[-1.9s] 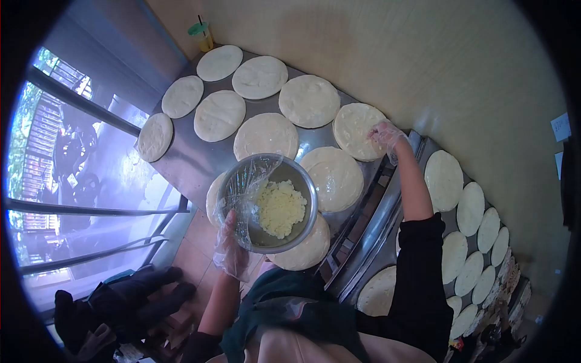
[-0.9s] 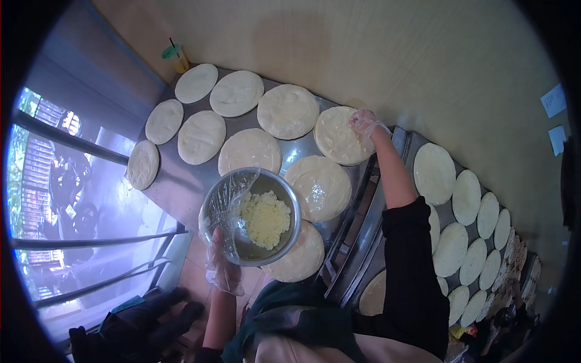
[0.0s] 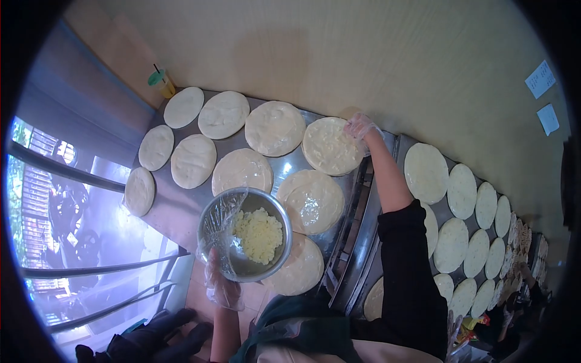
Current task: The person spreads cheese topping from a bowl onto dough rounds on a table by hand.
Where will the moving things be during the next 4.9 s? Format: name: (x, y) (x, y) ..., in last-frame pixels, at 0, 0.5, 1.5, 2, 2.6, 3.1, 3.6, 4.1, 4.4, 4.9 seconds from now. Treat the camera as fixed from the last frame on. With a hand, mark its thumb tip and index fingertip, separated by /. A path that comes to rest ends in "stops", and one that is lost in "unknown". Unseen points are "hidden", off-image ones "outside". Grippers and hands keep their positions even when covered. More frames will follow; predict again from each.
steel bowl of cheese with plastic wrap: (245, 234) (243, 236) (244, 240) (257, 273) (255, 289) (267, 304) (268, 303) (253, 300) (248, 293) (257, 266)
left hand: (213, 253)/(221, 242) (211, 254)/(220, 244) (212, 258)/(219, 249) (218, 273)/(235, 267) (217, 279)/(230, 274) (229, 294)/(242, 289) (233, 294)/(245, 287) (220, 292)/(230, 278) (214, 289)/(224, 274) (223, 272)/(231, 259)
right hand: (349, 129)/(348, 130) (316, 135)/(317, 138) (317, 165)/(311, 165) (249, 305)/(245, 294) (235, 287)/(234, 279) (253, 327)/(247, 317) (255, 336)/(251, 325) (238, 333)/(233, 323) (238, 315)/(233, 308) (284, 262)/(277, 253)

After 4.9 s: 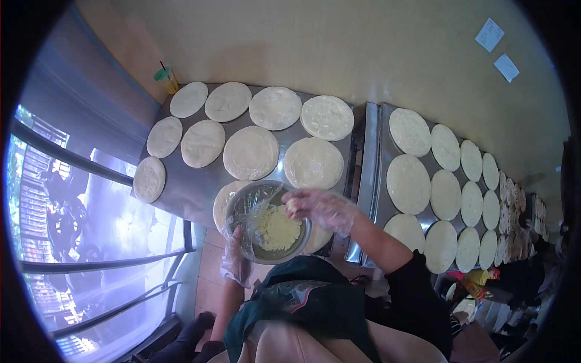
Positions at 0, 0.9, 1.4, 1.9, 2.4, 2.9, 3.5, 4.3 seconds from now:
steel bowl of cheese with plastic wrap: (268, 221) (242, 226) (233, 233) (230, 240) (231, 242) (233, 239) (238, 234) (242, 228)
left hand: (238, 229)/(242, 220) (215, 243)/(221, 237) (209, 250)/(212, 242) (207, 258)/(209, 248) (208, 259)/(212, 250) (207, 256)/(215, 247) (212, 252)/(216, 243) (211, 247)/(221, 241)
right hand: (295, 202)/(286, 200) (300, 140)/(301, 142) (290, 154)/(292, 153) (288, 165)/(290, 163) (293, 173)/(292, 173) (310, 180)/(310, 178) (328, 166)/(328, 165) (331, 151)/(332, 149)

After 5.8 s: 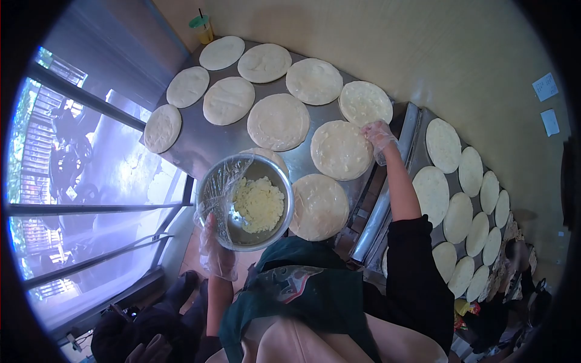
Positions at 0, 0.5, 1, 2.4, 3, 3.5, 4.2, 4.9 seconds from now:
steel bowl of cheese with plastic wrap: (245, 202) (240, 207) (240, 210) (244, 206) (244, 205) (247, 202) (248, 202) (258, 199)
left hand: (209, 218)/(217, 211) (207, 225)/(216, 217) (204, 230)/(214, 222) (219, 227)/(216, 215) (208, 222)/(217, 213) (211, 217)/(221, 210) (215, 218)/(222, 209) (220, 212)/(230, 204)
right hand: (364, 132)/(363, 134) (350, 135)/(348, 135) (336, 129)/(336, 130) (345, 129)/(348, 136) (340, 132)/(341, 130) (338, 129)/(337, 126) (354, 138)/(351, 133) (350, 136)/(349, 134)

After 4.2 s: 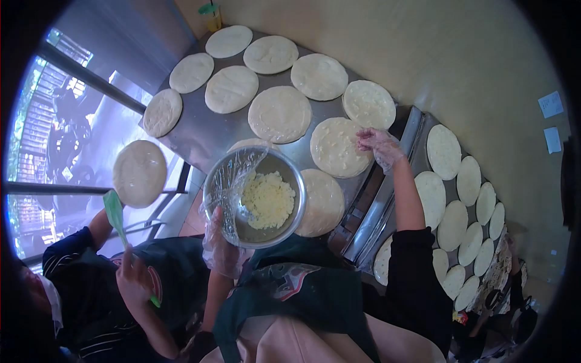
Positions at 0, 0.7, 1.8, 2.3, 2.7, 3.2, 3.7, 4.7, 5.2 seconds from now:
steel bowl of cheese with plastic wrap: (254, 197) (265, 195) (278, 203) (324, 247) (278, 232) (223, 225) (218, 228) (226, 246) (229, 262)
left hand: (220, 211)/(226, 202) (225, 205)/(236, 198) (271, 226)/(255, 202) (363, 264)/(361, 236) (248, 268)/(233, 244) (182, 250)/(193, 235) (179, 250)/(190, 238) (190, 263)/(198, 254) (192, 270)/(204, 261)
right hand: (361, 139)/(359, 134) (357, 137)/(356, 135) (341, 147)/(342, 145) (323, 166)/(320, 163) (358, 187)/(355, 179) (341, 198)/(342, 196) (340, 197)/(342, 198) (250, 262)/(248, 257) (234, 290)/(230, 284)

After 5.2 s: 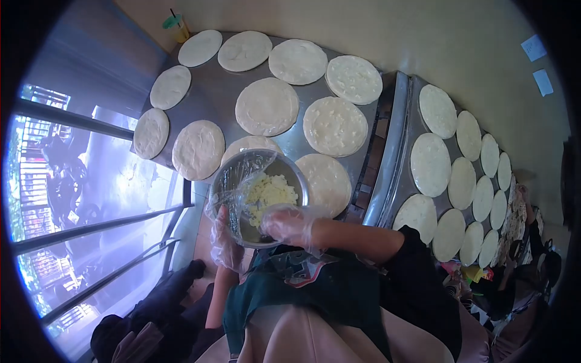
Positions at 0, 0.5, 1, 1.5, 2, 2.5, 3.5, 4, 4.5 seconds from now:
steel bowl of cheese with plastic wrap: (259, 198) (262, 188) (248, 184) (240, 187) (238, 185) (237, 186) (219, 187) (219, 186) (256, 194)
left hand: (222, 209)/(232, 203) (227, 198)/(236, 190) (214, 199)/(221, 191) (208, 204)/(214, 195) (204, 204)/(211, 195) (201, 205)/(211, 197) (186, 205)/(197, 196) (187, 202)/(195, 194) (221, 203)/(223, 192)
right hand: (265, 228)/(260, 225) (273, 200)/(265, 200) (314, 115)/(312, 114) (314, 116)/(312, 115) (367, 125)/(365, 123) (362, 132)/(361, 131) (299, 177)/(299, 176) (298, 197)/(296, 194) (279, 213)/(274, 203)

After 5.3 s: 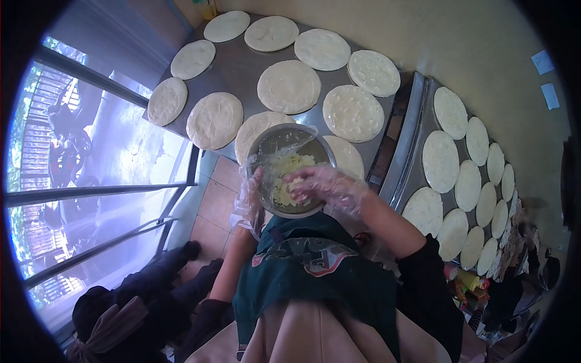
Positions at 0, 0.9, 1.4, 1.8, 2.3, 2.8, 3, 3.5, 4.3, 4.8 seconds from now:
steel bowl of cheese with plastic wrap: (291, 171) (259, 161) (262, 160) (262, 161) (261, 161) (264, 159) (262, 160) (260, 163) (249, 166) (250, 164)
left hand: (258, 169)/(259, 161) (224, 169)/(228, 162) (225, 169)/(229, 160) (224, 170)/(230, 162) (223, 170)/(231, 161) (225, 169)/(234, 162) (225, 169)/(232, 162) (221, 174)/(229, 167) (213, 183)/(221, 174) (212, 180)/(220, 170)
right hand: (299, 184)/(290, 181) (352, 147)/(351, 148) (359, 163)/(358, 164) (361, 173)/(359, 172) (355, 180)/(354, 180) (351, 184)/(351, 183) (349, 191)/(347, 188) (331, 195)/(330, 192) (316, 190)/(314, 186) (329, 179)/(327, 177)

